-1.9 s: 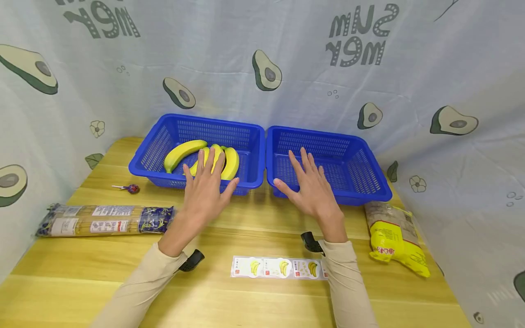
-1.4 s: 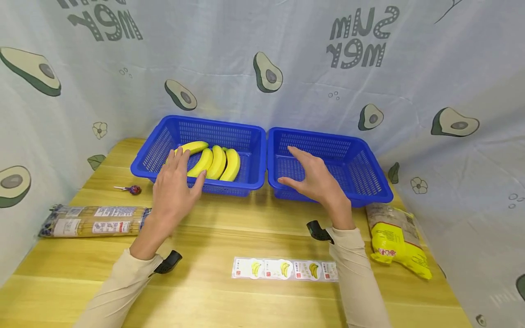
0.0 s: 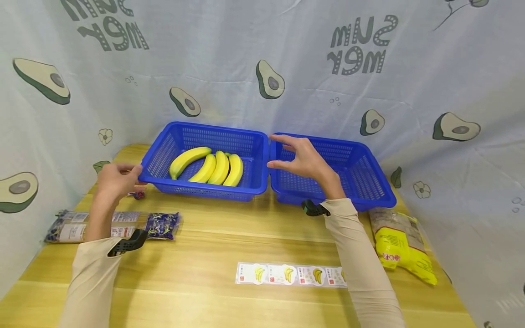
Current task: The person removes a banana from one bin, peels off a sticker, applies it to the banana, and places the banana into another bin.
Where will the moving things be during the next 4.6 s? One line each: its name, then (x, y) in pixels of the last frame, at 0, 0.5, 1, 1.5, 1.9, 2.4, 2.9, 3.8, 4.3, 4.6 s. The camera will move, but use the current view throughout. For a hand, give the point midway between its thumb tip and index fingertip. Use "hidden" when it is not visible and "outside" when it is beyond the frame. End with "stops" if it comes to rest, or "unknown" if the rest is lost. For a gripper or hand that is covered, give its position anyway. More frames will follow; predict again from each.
yellow banana: (235, 169) (235, 169) (235, 169) (235, 169) (235, 169) (234, 170) (230, 170) (228, 167) (236, 162) (235, 156)
right hand: (277, 152) (261, 149) (246, 145) (238, 146) (238, 151) (241, 155) (240, 158) (237, 154) (236, 148) (237, 142)

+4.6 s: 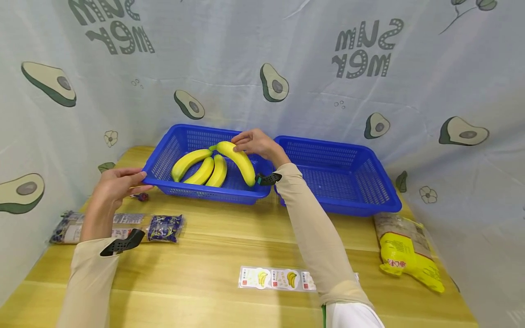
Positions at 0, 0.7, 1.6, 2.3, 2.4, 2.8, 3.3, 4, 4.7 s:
yellow banana: (239, 159) (245, 153) (255, 161) (260, 172) (260, 173) (264, 183) (264, 196) (264, 206) (265, 221)
left hand: (151, 171) (152, 172) (154, 174) (155, 174) (155, 174) (152, 176) (168, 189) (225, 208) (252, 222)
right hand: (240, 145) (244, 139) (256, 161) (265, 172) (266, 174) (270, 183) (271, 196) (272, 208) (271, 223)

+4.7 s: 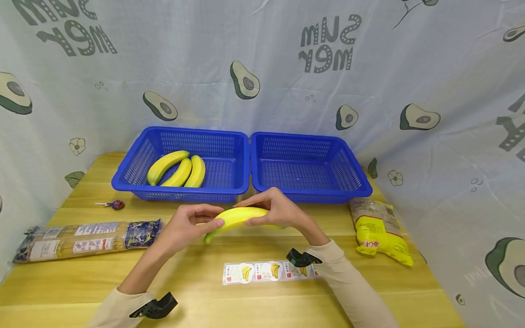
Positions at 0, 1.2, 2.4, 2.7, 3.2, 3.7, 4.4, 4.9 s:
yellow banana: (243, 216) (250, 223) stops
left hand: (230, 218) (243, 231) (245, 230) (245, 230) (245, 229) (247, 224) (283, 265) (289, 274)
right hand: (250, 218) (267, 226) (270, 225) (270, 225) (270, 226) (271, 221) (279, 220) (281, 219)

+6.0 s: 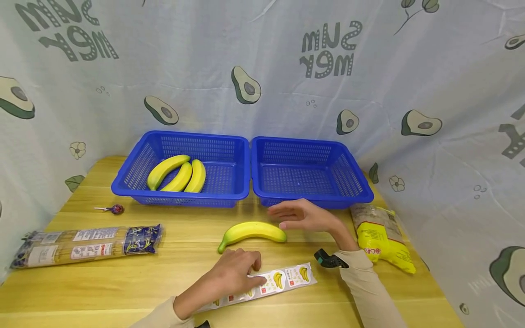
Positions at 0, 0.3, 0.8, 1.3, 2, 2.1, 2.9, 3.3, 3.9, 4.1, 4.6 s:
strip of banana stickers: (256, 287) (254, 281) (247, 265) (243, 260) (240, 259) (241, 259) (241, 258) (241, 258) (236, 264) (235, 268) (241, 275)
white banana label sticker: (299, 275) (299, 274) (290, 261) (285, 251) (279, 249) (278, 249) (277, 252) (277, 252) (276, 250) (278, 249) (279, 247)
left hand: (271, 282) (269, 280) (266, 262) (261, 254) (269, 252) (269, 252) (269, 252) (268, 253) (268, 258) (271, 262) (280, 273)
right hand: (284, 219) (287, 213) (285, 228) (283, 246) (275, 246) (275, 246) (280, 248) (283, 249) (285, 246) (287, 245) (285, 241)

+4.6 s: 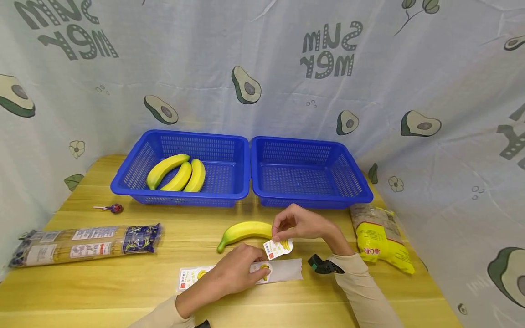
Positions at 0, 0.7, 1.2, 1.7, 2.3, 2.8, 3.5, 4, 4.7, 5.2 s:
white banana label sticker: (278, 248) (270, 242) (262, 236) (257, 231) stops
left hand: (279, 273) (269, 256) (260, 239) (255, 231) (253, 229) (252, 229) (250, 228) (256, 228) (254, 230) (249, 233)
right hand: (284, 242) (277, 238) (274, 233) (273, 228) (272, 224) (271, 223) (268, 223) (265, 229) (266, 230) (269, 232)

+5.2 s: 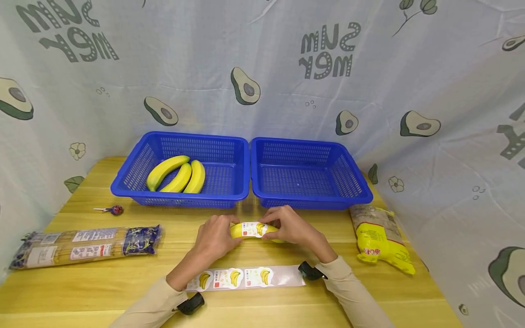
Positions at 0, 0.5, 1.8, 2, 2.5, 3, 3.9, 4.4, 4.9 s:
yellow banana: (252, 230) (254, 234) (270, 238) (274, 236) (291, 229) (292, 213) (286, 180) (277, 164) (275, 160)
white banana label sticker: (254, 230) (255, 234) (270, 238) (274, 236) (292, 230) (294, 213) (288, 182) (279, 165) (277, 160)
left hand: (249, 234) (248, 237) (260, 234) (258, 232) (253, 227) (264, 213) (268, 198) stops
right hand: (269, 233) (268, 234) (270, 233) (275, 230) (294, 222) (298, 205) (296, 169) (287, 155) (285, 150)

